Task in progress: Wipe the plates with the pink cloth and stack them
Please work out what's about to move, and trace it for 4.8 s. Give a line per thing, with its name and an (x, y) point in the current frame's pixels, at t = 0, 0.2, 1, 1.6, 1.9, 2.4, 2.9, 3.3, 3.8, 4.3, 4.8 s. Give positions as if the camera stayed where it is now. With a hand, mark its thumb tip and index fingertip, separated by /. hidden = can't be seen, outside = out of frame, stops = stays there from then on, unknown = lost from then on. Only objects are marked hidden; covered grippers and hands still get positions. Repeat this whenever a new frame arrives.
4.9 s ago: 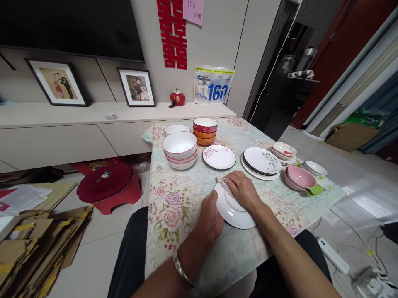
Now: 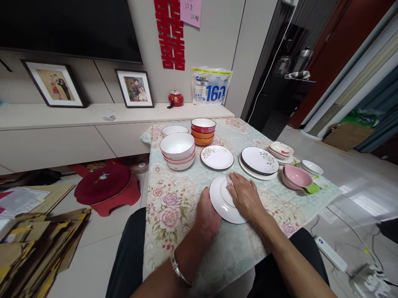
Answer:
white floral plate with dark rim: (231, 199) (232, 199) (233, 198) (233, 185) (235, 194) (236, 193) (232, 192) (234, 195) (234, 195) (234, 195) (238, 199)
pink cloth: (230, 181) (231, 190) (243, 181) (256, 193) (267, 206) (266, 209) (261, 198) (238, 190) (233, 184) (231, 198) (225, 197)
left hand: (213, 185)/(224, 182) (214, 185)/(224, 182) (229, 194)/(224, 185) (233, 203)/(230, 195) (236, 217)/(243, 205) (226, 202)/(215, 178) (226, 206)/(220, 184) (228, 207)/(224, 185) (228, 209)/(222, 181) (229, 211)/(224, 183) (231, 214)/(228, 186)
right hand: (231, 186)/(229, 175) (228, 199)/(228, 183) (243, 177)/(239, 174) (257, 176)/(246, 178) (259, 180)/(246, 177) (254, 191)/(247, 176) (254, 182)/(249, 177) (245, 186)/(240, 175) (240, 185)/(233, 177) (233, 198)/(224, 193) (231, 204)/(219, 196)

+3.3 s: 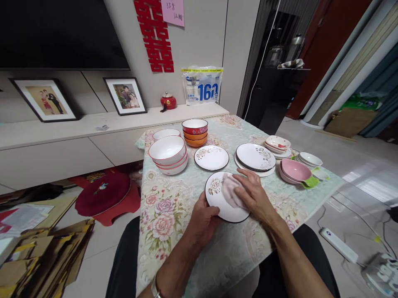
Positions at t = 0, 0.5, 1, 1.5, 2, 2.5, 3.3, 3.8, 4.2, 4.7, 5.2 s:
pink cloth: (233, 191) (229, 185) (226, 199) (220, 199) (215, 194) (220, 185) (216, 197) (219, 188) (233, 209) (230, 184) (219, 193)
left hand: (221, 211)/(218, 187) (221, 213)/(215, 183) (222, 215)/(217, 184) (223, 218)/(222, 187) stops
right hand: (238, 186)/(234, 174) (235, 185)/(228, 177) (228, 199)/(219, 194) (226, 206)/(213, 199) (221, 201)/(209, 195) (227, 190)/(217, 182) (223, 202)/(210, 197) (228, 192)/(216, 184) (237, 212)/(221, 210) (237, 188)/(231, 183) (225, 196)/(220, 195)

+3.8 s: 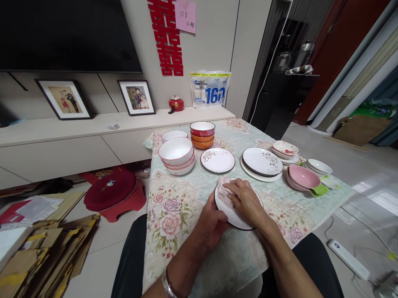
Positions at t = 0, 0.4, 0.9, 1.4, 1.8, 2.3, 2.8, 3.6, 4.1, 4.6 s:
pink cloth: (225, 191) (238, 213) (236, 188) (225, 196) (241, 212) (227, 207) (227, 195) (222, 198) (241, 194) (225, 200)
right hand: (234, 195)/(222, 187) (243, 216)/(227, 213) (242, 191)/(237, 187) (230, 199)/(226, 198) (250, 211)/(234, 207) (236, 211)/(221, 209) (236, 196)/(222, 190) (228, 203)/(221, 202) (251, 195)/(239, 189) (231, 201)/(218, 194)

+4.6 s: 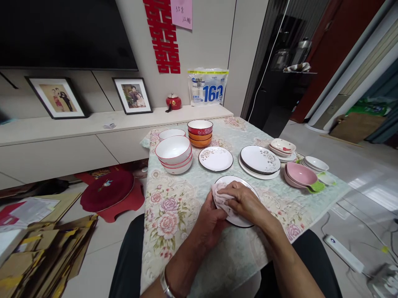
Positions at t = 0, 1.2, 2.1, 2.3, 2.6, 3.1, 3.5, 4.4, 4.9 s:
white floral plate with dark rim: (237, 201) (233, 197) (221, 191) (221, 188) (230, 196) (215, 187) (231, 193) (227, 197) (210, 187)
pink cloth: (223, 199) (246, 184) (243, 188) (244, 188) (248, 179) (238, 188) (251, 181) (246, 189) (243, 206)
left hand: (230, 218)/(226, 187) (227, 216)/(217, 183) (217, 192)/(214, 183) (221, 193)/(215, 181) (226, 198)/(225, 187) (209, 187)/(208, 180) (220, 192)/(221, 183) (216, 192)/(217, 186) (200, 188)/(198, 182)
right hand: (229, 199)/(216, 193) (247, 182)/(243, 176) (239, 185)/(238, 186) (238, 184)/(236, 180) (244, 180)/(244, 169) (232, 184)/(230, 184) (245, 180)/(244, 172) (241, 185)/(239, 183) (236, 201)/(236, 207)

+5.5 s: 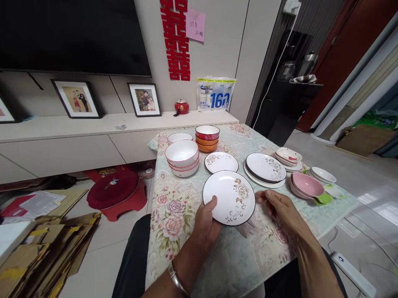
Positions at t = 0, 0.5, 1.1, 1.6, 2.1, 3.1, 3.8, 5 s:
white floral plate with dark rim: (229, 198) (240, 201) (272, 181) (272, 174) (269, 170) (266, 165) stops
white floral plate with dark rim: (221, 163) (221, 163) (221, 163) (221, 163) (221, 163) (221, 163) (221, 164) (222, 188)
left hand: (218, 195)/(217, 188) (216, 189)/(229, 187) (229, 199)/(229, 196) (232, 205)/(232, 197) (234, 205)/(234, 197) (236, 206)/(234, 197) (234, 206)/(232, 197) (220, 205)/(210, 183)
right hand: (262, 192)/(256, 200) (252, 198)/(253, 201) (281, 189)/(285, 188) (281, 182)/(284, 182) (281, 182)/(282, 181) (272, 178)/(274, 185) (228, 170)/(232, 176) (238, 206)/(239, 204)

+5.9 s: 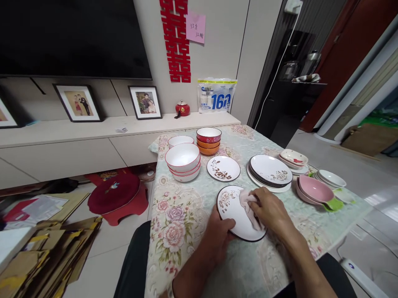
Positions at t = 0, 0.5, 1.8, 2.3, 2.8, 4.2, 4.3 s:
pink cloth: (251, 209) (236, 212) (243, 219) (252, 231) (249, 231) (234, 216) (234, 202)
left hand: (238, 225)/(231, 197) (238, 232)/(236, 202) (235, 233)/(235, 199) (236, 238)/(235, 199) (237, 236)/(235, 199) stops
right hand: (254, 200)/(251, 198) (237, 210)/(228, 205) (238, 213)/(229, 207) (244, 228)/(232, 223) (241, 228)/(229, 224) (236, 211)/(226, 209) (239, 203)/(232, 199)

